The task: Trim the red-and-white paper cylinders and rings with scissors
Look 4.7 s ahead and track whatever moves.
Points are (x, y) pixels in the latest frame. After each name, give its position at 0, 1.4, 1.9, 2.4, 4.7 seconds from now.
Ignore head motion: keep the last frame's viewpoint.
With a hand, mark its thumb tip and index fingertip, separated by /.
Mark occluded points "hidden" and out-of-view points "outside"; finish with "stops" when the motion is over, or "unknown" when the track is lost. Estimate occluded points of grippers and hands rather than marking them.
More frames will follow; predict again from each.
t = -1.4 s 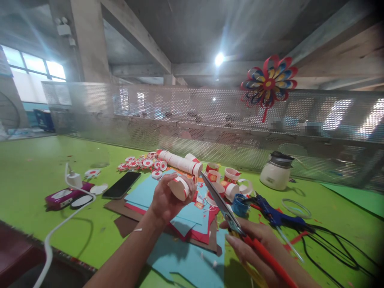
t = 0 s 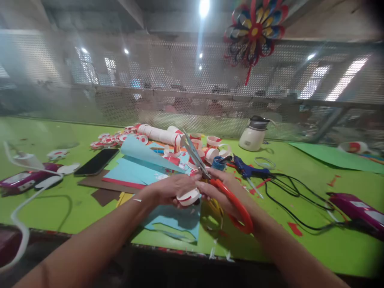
scissors with red and yellow handles: (211, 181) (224, 175) (223, 177) hidden (221, 195)
red-and-white paper cup base: (188, 197) (201, 173) (201, 171) (199, 167) (176, 161)
left hand: (202, 179)/(200, 196) (197, 175)/(205, 164) (197, 169)/(206, 170) (194, 164)/(202, 164) (178, 154)/(175, 163)
right hand: (200, 185)/(195, 178) (207, 169)/(205, 171) (207, 167)/(206, 176) unknown

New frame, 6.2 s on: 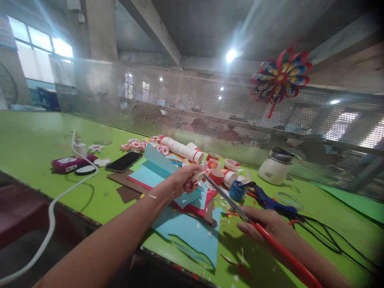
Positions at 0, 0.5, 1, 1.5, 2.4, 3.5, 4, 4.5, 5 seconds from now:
scissors with red and yellow handles: (247, 220) (247, 220) (247, 220) (241, 214) (243, 216) (245, 220) stops
red-and-white paper cup base: (199, 175) (199, 175) (198, 174) (199, 171) (201, 163) (206, 166) stops
left hand: (206, 167)/(199, 180) (205, 168)/(198, 179) (204, 167)/(199, 176) (200, 163)/(205, 172) (200, 158)/(205, 163) (203, 160)/(207, 167) stops

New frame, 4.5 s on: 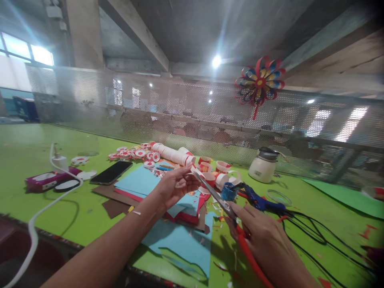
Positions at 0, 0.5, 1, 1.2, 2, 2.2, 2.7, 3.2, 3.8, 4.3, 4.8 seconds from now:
scissors with red and yellow handles: (236, 224) (236, 224) (236, 222) (235, 222) (235, 224) (238, 222) (243, 215) (239, 216) (234, 206) (229, 195) (230, 202)
red-and-white paper cup base: (195, 171) (195, 172) (195, 171) (195, 171) (195, 173) (193, 172) (192, 168) (192, 164) (186, 158) (186, 161) (186, 164)
left hand: (193, 166)/(198, 173) (193, 167)/(198, 172) (192, 167)/(197, 172) (192, 167)/(197, 172) (191, 168)/(196, 175) (189, 165)/(195, 173) (187, 163)/(195, 169) (185, 161)/(192, 160) (178, 154)/(185, 148) (180, 155)/(186, 155) (184, 164)/(188, 155)
right hand: (233, 223)/(225, 206) (235, 223)/(226, 207) (237, 223)/(225, 206) (238, 223)/(226, 205) (237, 223)/(225, 210) (237, 223)/(226, 211) (242, 216)/(231, 198) (229, 213)/(225, 206) (226, 205)/(223, 198) (215, 193)/(214, 201) (223, 200)/(223, 216)

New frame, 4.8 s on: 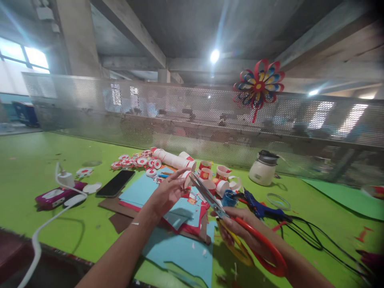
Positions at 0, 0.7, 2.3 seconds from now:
scissors with red and yellow handles: (229, 220) (232, 227) (231, 229)
right hand: (223, 219)/(223, 233) (220, 230)/(222, 234) (219, 233)/(223, 240)

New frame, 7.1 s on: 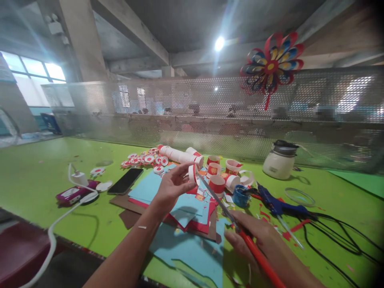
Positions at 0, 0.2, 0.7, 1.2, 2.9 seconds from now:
scissors with red and yellow handles: (236, 225) (237, 226) (236, 228) (237, 228) (238, 233)
red-and-white paper cup base: (194, 174) (195, 176) (195, 176) (195, 176) (185, 181)
left hand: (195, 185)/(194, 164) (198, 187)/(196, 165) (200, 190)/(197, 166) (201, 189)/(197, 165) (178, 169)/(192, 176)
right hand: (223, 229)/(222, 228) (223, 232)/(221, 225) (224, 234)/(223, 226) (225, 236)/(221, 224) (244, 220)/(220, 239)

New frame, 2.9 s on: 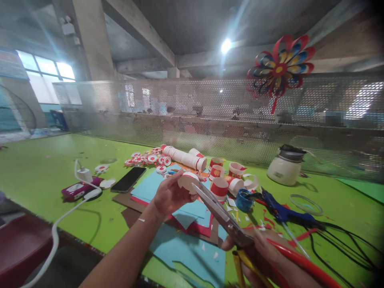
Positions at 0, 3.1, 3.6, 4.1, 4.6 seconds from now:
red-and-white paper cup base: (188, 182) (190, 190) stops
left hand: (182, 170)/(196, 178) (189, 177)/(196, 188) (188, 176)/(197, 185) stops
right hand: (249, 226)/(224, 243) (254, 231)/(231, 251) unknown

